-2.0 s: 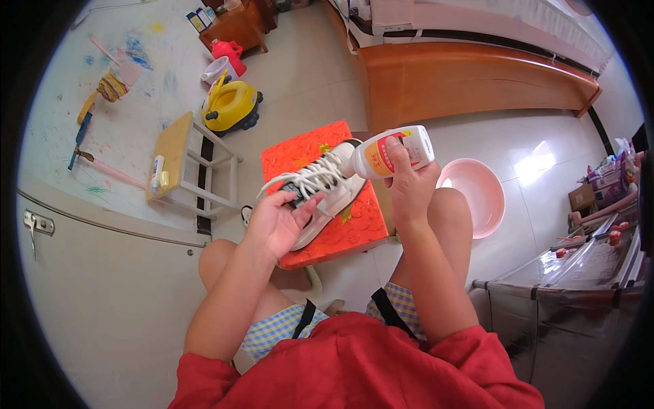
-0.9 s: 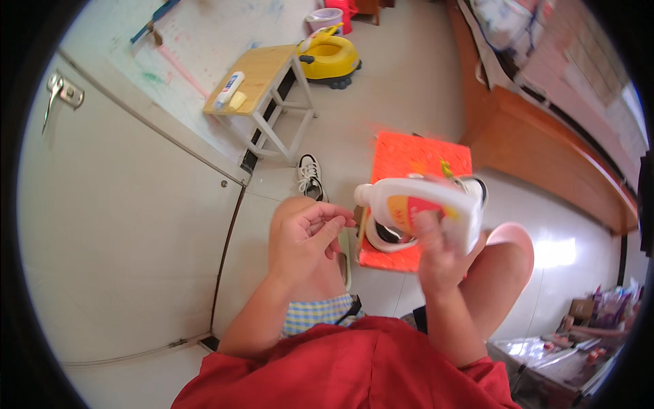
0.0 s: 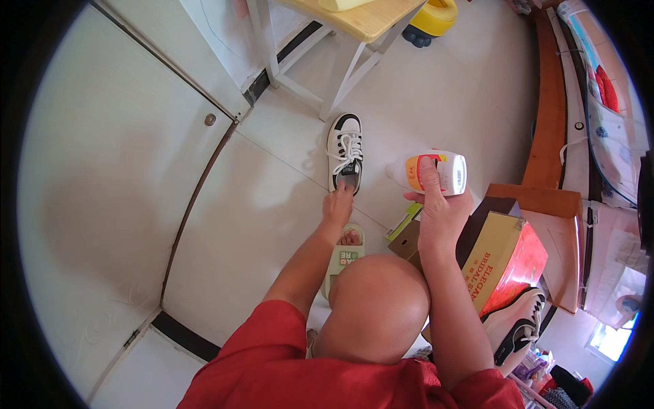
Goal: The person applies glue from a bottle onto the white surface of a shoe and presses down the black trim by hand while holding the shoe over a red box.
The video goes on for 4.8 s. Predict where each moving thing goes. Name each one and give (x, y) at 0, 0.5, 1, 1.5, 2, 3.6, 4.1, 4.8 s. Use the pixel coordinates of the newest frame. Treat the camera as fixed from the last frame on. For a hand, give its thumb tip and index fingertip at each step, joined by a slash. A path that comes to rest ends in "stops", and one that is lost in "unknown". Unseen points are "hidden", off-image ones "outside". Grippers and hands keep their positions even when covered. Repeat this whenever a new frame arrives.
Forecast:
white plastic bottle with red and yellow label: (429, 173) (413, 167) (505, 213) (539, 365) (534, 341) (550, 324) (546, 329) (531, 341)
white sneaker with black trim: (510, 329) (510, 329) (510, 329) (518, 325) (520, 319) (511, 314) (507, 310) (509, 309)
white sneaker with black trim: (345, 154) (348, 147) (364, 148) stops
left hand: (350, 201)/(350, 192) (334, 189)/(337, 180) (371, 180)/(372, 165) (503, 350)/(511, 339) (506, 336)/(528, 331) (505, 332)/(529, 300) (506, 324)/(526, 296) (504, 319)/(531, 303)
right hand: (427, 156)/(427, 157) (412, 152)/(412, 154) (512, 201)/(501, 198) (549, 364)/(544, 356) (541, 339)/(539, 332) (555, 321)/(549, 317) (549, 329)/(547, 322) (532, 334)/(540, 330)

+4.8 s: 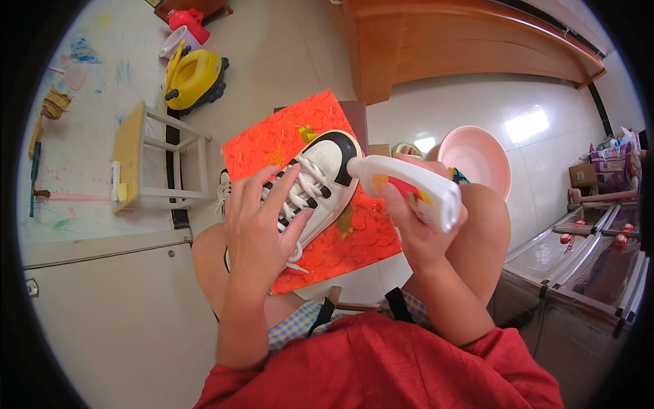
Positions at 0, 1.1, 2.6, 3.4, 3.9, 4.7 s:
white plastic bottle with red and yellow label: (407, 189) (394, 199) (393, 186) (360, 133) (344, 139) (372, 127)
white sneaker with black trim: (304, 198) (302, 201) (305, 205) (287, 226) (284, 224) (293, 222)
left hand: (302, 215)/(295, 172) (293, 215)/(294, 176) (290, 188)/(313, 171) (278, 193)/(283, 178) (286, 199)/(289, 177) (298, 199)/(304, 181)
right hand: (381, 184)/(399, 162) (367, 194)/(382, 173) (363, 185)/(381, 169) (323, 148)/(345, 126) (310, 168)/(322, 135) (332, 145)/(347, 123)

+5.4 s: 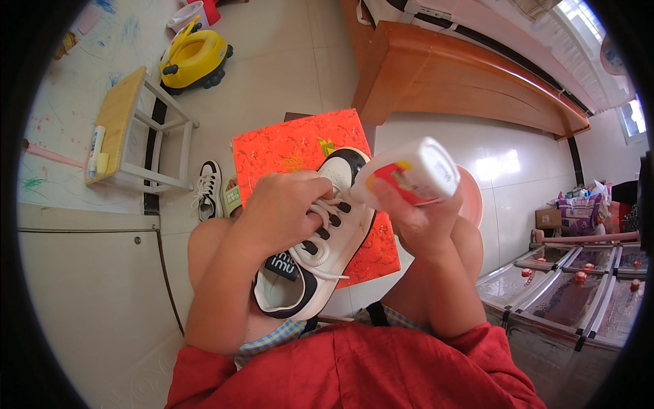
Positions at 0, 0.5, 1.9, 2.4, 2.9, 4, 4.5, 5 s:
white plastic bottle with red and yellow label: (407, 175) (412, 176) (418, 165) (411, 154) (377, 150) (368, 155) (423, 174) (413, 176)
white sneaker with black trim: (317, 234) (315, 233) (313, 230) (306, 218) (298, 216) (304, 219) (320, 224) (320, 223)
left hand: (314, 211)/(324, 197) (312, 211)/(323, 197) (299, 201)/(312, 187) (300, 189)/(308, 176) (300, 186)/(311, 169) (307, 190)/(319, 176) (320, 202)/(335, 190) (318, 200)/(335, 190)
right hand: (369, 182)/(387, 158) (377, 177)/(401, 157) (390, 164)/(400, 151) (382, 151)/(390, 143) (340, 154)/(353, 138) (338, 162)/(355, 147) (392, 168)/(409, 155) (383, 167)/(400, 157)

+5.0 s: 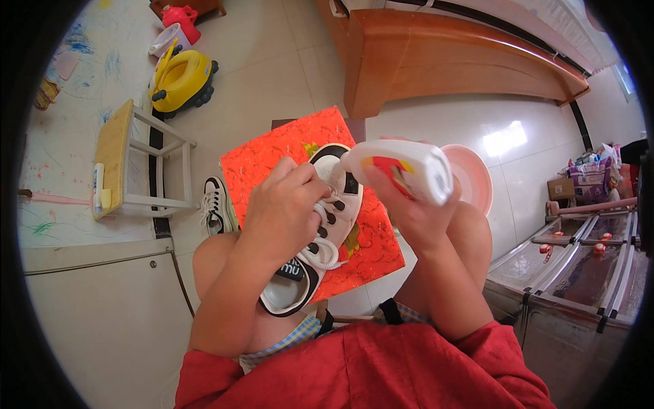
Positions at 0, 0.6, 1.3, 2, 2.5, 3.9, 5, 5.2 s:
white plastic bottle with red and yellow label: (399, 171) (379, 187) (391, 174) (403, 173) (400, 169) (393, 142) (371, 126) (360, 137)
white sneaker with black trim: (314, 230) (311, 232) (312, 231) (313, 229) (308, 228) (298, 233) (299, 227) (300, 228)
left hand: (309, 208)/(324, 195) (308, 208)/(322, 194) (309, 208)/(320, 196) (300, 207)/(313, 197) (291, 202)/(307, 194) (291, 204)/(295, 195) (282, 198)/(294, 186) (288, 197)/(296, 182)
right hand: (365, 166)/(382, 153) (350, 194)/(357, 175) (365, 173)/(381, 155) (376, 172)/(391, 157) (376, 168)/(386, 158) (365, 143)/(373, 136) (330, 135)/(343, 120) (321, 154)/(333, 134)

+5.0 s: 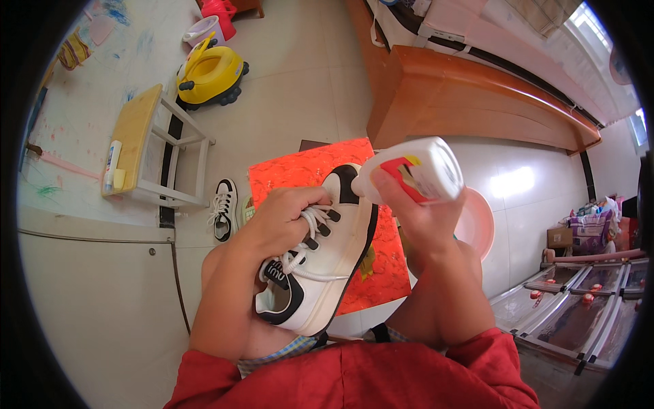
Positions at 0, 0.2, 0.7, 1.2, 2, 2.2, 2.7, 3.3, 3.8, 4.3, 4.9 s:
white plastic bottle with red and yellow label: (409, 174) (398, 182) (412, 181) (406, 179) (394, 162) (390, 160) (385, 177) (406, 197) (408, 200) (402, 202) (411, 153)
left hand: (307, 220)/(320, 210) (313, 219)/(323, 207) (320, 219)/(328, 212) (339, 228)/(336, 216) (344, 231)/(338, 213) (345, 232)/(339, 217) (346, 231)/(339, 216) (343, 230)/(336, 223) (340, 226)/(332, 222) (342, 230)/(333, 222) (339, 206)/(334, 201)
right hand: (371, 175)/(384, 163) (360, 191)/(374, 174) (377, 179)/(391, 172) (369, 183)/(383, 168) (358, 174)/(376, 156) (353, 182)/(371, 156) (350, 194)/(362, 171) (362, 210)/(375, 190) (364, 212)/(381, 187) (358, 215)/(374, 188) (375, 163)/(389, 148)

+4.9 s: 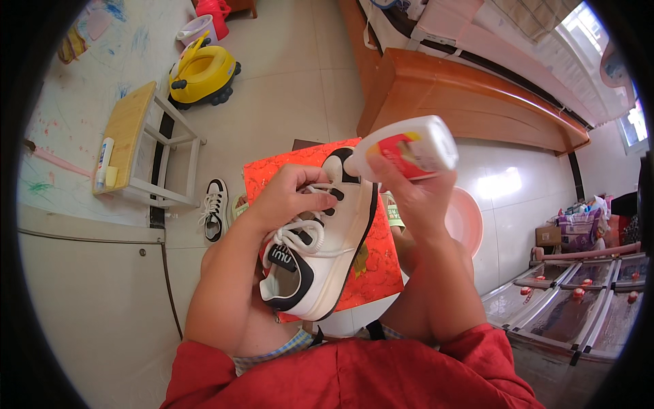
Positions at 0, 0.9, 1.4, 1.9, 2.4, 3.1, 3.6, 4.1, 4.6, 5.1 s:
white plastic bottle with red and yellow label: (403, 151) (408, 171) (407, 181) (382, 184) (412, 192) (366, 185) (401, 180) (390, 173) (375, 185) (389, 176)
white sneaker with black trim: (320, 235) (318, 244) (317, 245) (318, 247) (316, 246) (318, 248) stops
left hand: (333, 204)/(328, 199) (329, 215)/(322, 213) (329, 215)/(318, 213) (330, 214)/(322, 212) (329, 215)/(323, 211) (335, 215)/(331, 211) (334, 217)/(329, 211) (335, 219)/(331, 213) stops
right hand: (369, 161)/(382, 147) (372, 181)/(383, 162) (371, 191)/(385, 171) (352, 194)/(366, 173) (356, 195)/(375, 169) (345, 195)/(357, 175) (363, 186)/(377, 167) (360, 184)/(374, 161) (343, 193)/(357, 171) (358, 183)/(372, 160)

